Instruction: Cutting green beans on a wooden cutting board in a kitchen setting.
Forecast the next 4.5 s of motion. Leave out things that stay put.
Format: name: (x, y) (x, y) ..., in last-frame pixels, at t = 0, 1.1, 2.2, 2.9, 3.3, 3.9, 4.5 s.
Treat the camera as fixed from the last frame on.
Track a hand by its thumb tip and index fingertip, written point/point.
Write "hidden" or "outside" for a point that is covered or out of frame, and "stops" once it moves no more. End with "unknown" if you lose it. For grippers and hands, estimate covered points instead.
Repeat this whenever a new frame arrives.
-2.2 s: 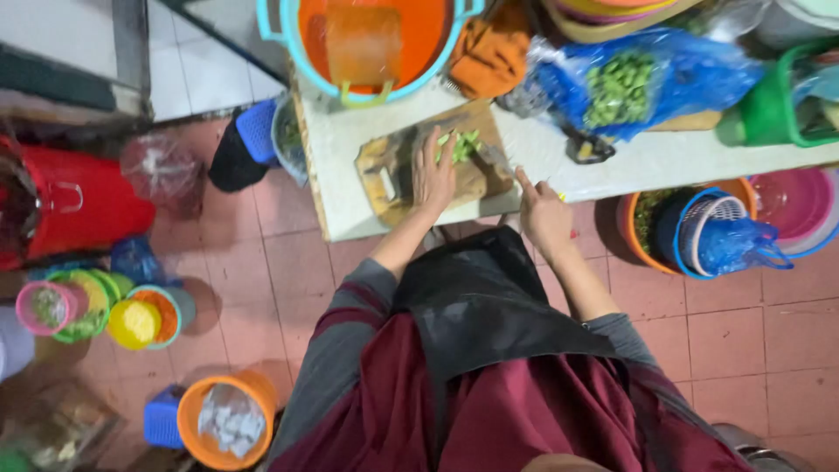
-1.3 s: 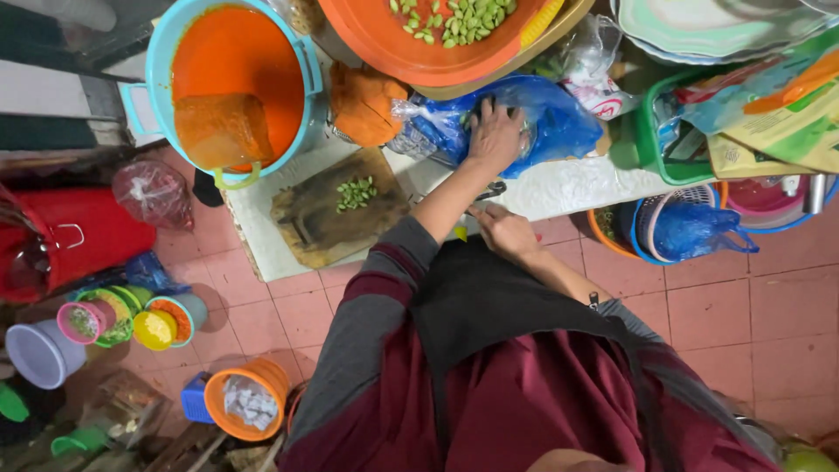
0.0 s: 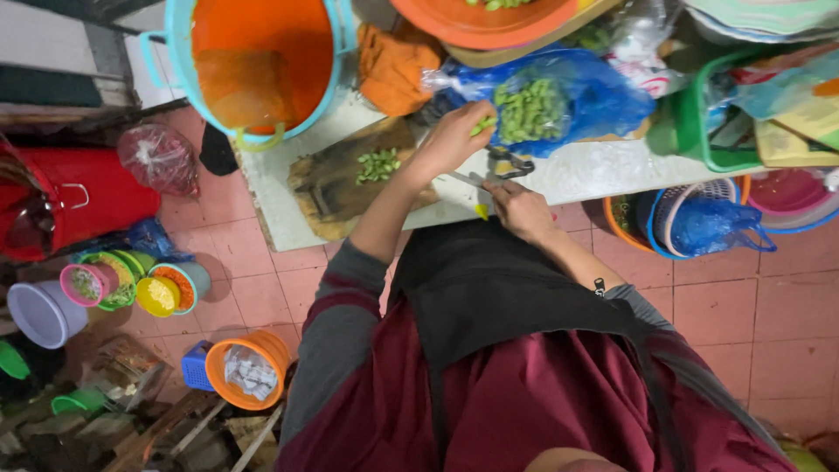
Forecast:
kitchen knife: (472, 181) (478, 153) (468, 165) (462, 159) (462, 158) (462, 163) (464, 156)
handful of whole green beans: (482, 126) (412, 139) (383, 148) stops
left hand: (493, 132)/(490, 116) (437, 151)/(442, 136) (431, 154)/(437, 143) (444, 148)/(444, 146) (444, 146)/(444, 144) (444, 145)/(444, 145) (442, 154)/(446, 149)
right hand: (496, 202)/(484, 183) (493, 190)/(494, 159) (492, 196)/(486, 164) (490, 191)/(472, 159) (491, 192)/(471, 160) (482, 190)/(470, 161) (492, 190)/(478, 157)

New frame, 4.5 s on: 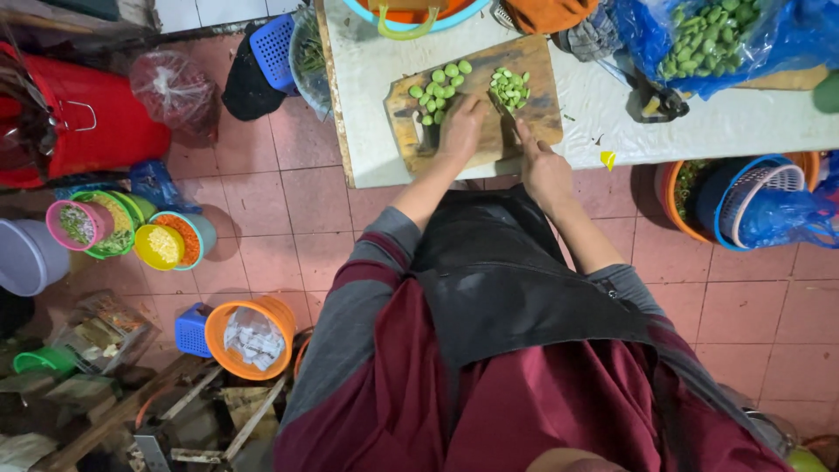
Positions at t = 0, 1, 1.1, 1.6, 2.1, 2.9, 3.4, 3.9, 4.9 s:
kitchen knife: (506, 115) (512, 124) (500, 127) (503, 115) (499, 116) (510, 116) (502, 107) (498, 111) (487, 105)
left hand: (479, 113)/(484, 107) (466, 113)/(482, 97) (455, 101)/(465, 86) (474, 108)/(484, 99) (477, 105)/(483, 100) (470, 105)/(482, 94) (481, 96)/(480, 95) (478, 97)/(479, 96) (470, 102)/(471, 100)
right hand: (531, 156)/(522, 118) (529, 156)/(524, 120) (527, 165)/(515, 129) (531, 159)/(517, 120) (531, 159)/(514, 120) (528, 148)/(517, 113) (524, 147)/(511, 108) (520, 147)/(509, 112) (515, 150)/(501, 115)

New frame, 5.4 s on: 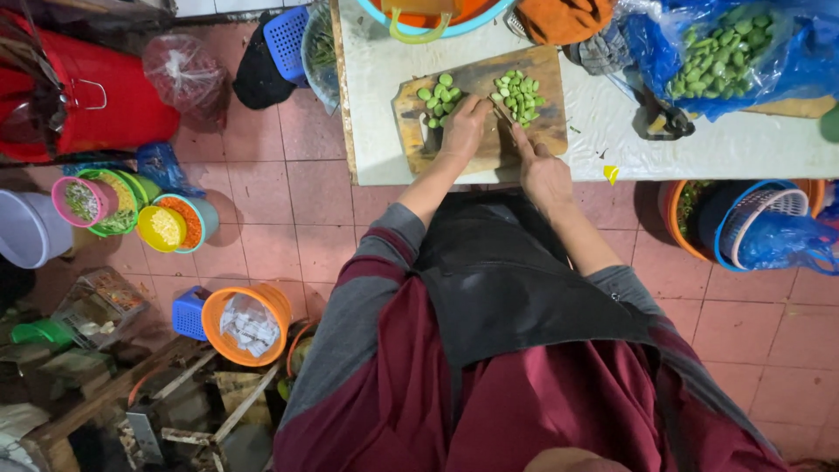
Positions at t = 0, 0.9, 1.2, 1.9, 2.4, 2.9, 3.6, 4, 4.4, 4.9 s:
kitchen knife: (506, 115) (506, 125) (519, 129) (518, 119) (520, 127) (517, 130) (522, 126) (517, 123) (515, 119) (515, 127)
left hand: (482, 112)/(490, 105) (455, 86)/(463, 66) (454, 83)/(454, 85) (501, 112)/(499, 106) (496, 108)/(497, 105) (497, 106)/(497, 106) (494, 115)/(499, 107) (500, 109)/(498, 105) stops

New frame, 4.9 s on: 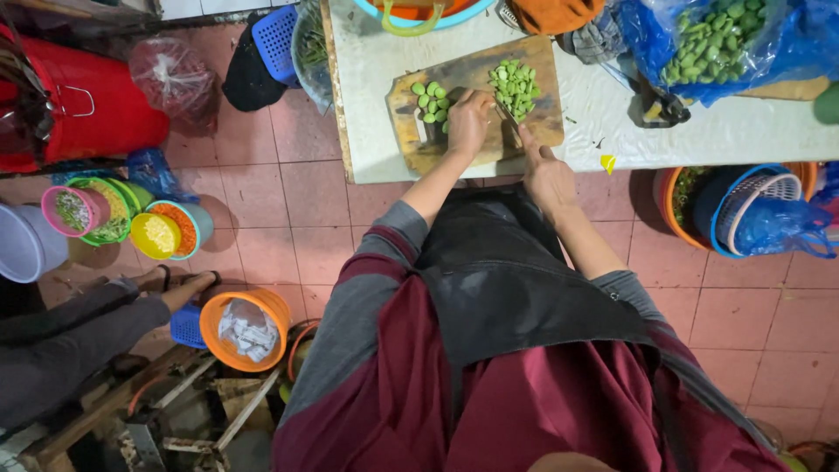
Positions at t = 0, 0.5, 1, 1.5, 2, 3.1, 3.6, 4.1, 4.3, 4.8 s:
left hand: (489, 102)/(490, 100) (437, 95)/(441, 95) (490, 107)/(497, 101) (490, 108)/(491, 105) (463, 115)/(480, 91) (481, 108)/(480, 107) (479, 109)/(475, 101) (480, 107)/(478, 101) (448, 118)/(463, 92) (487, 111)/(490, 102)

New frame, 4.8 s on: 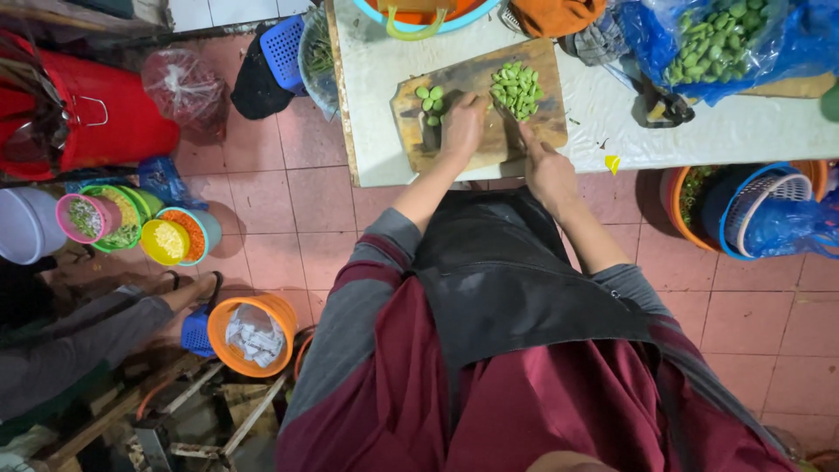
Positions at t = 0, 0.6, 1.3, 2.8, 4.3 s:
left hand: (484, 110)/(487, 102) (479, 116)/(486, 109) (478, 118)/(484, 111) (474, 110)/(483, 99) (464, 102)/(470, 95)

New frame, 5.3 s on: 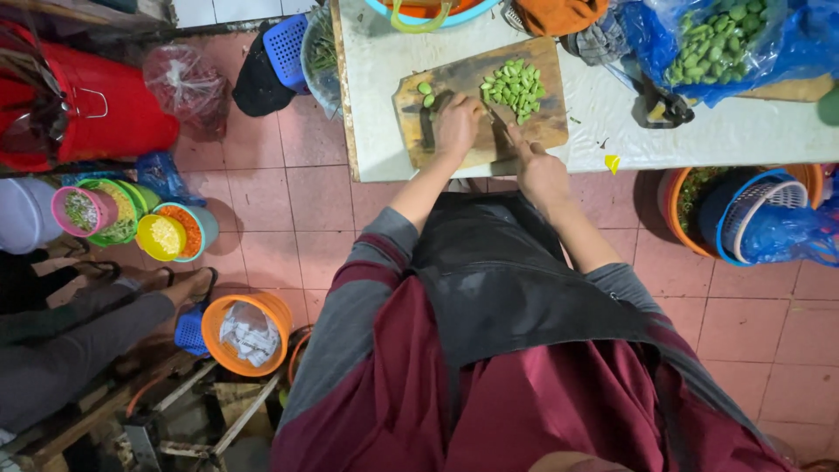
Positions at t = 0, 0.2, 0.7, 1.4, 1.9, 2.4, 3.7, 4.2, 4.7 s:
kitchen knife: (503, 119) (497, 125) (505, 125) (504, 119) (500, 125) (497, 126) (491, 122) (489, 131) (497, 122)
left hand: (482, 110)/(479, 111) (479, 110)/(478, 111) (479, 110)/(478, 112) (479, 110)/(481, 102) (478, 112)/(476, 110) (476, 112)/(474, 111) (462, 107)/(463, 105) (457, 107)/(460, 103) (464, 108)/(464, 104)
right hand: (525, 162)/(512, 122) (524, 161)/(509, 125) (522, 159)/(507, 124) (529, 160)/(515, 122) (522, 163)/(506, 127) (522, 165)/(507, 128) (510, 152)/(499, 119) (506, 155)/(498, 123) (516, 152)/(504, 119)

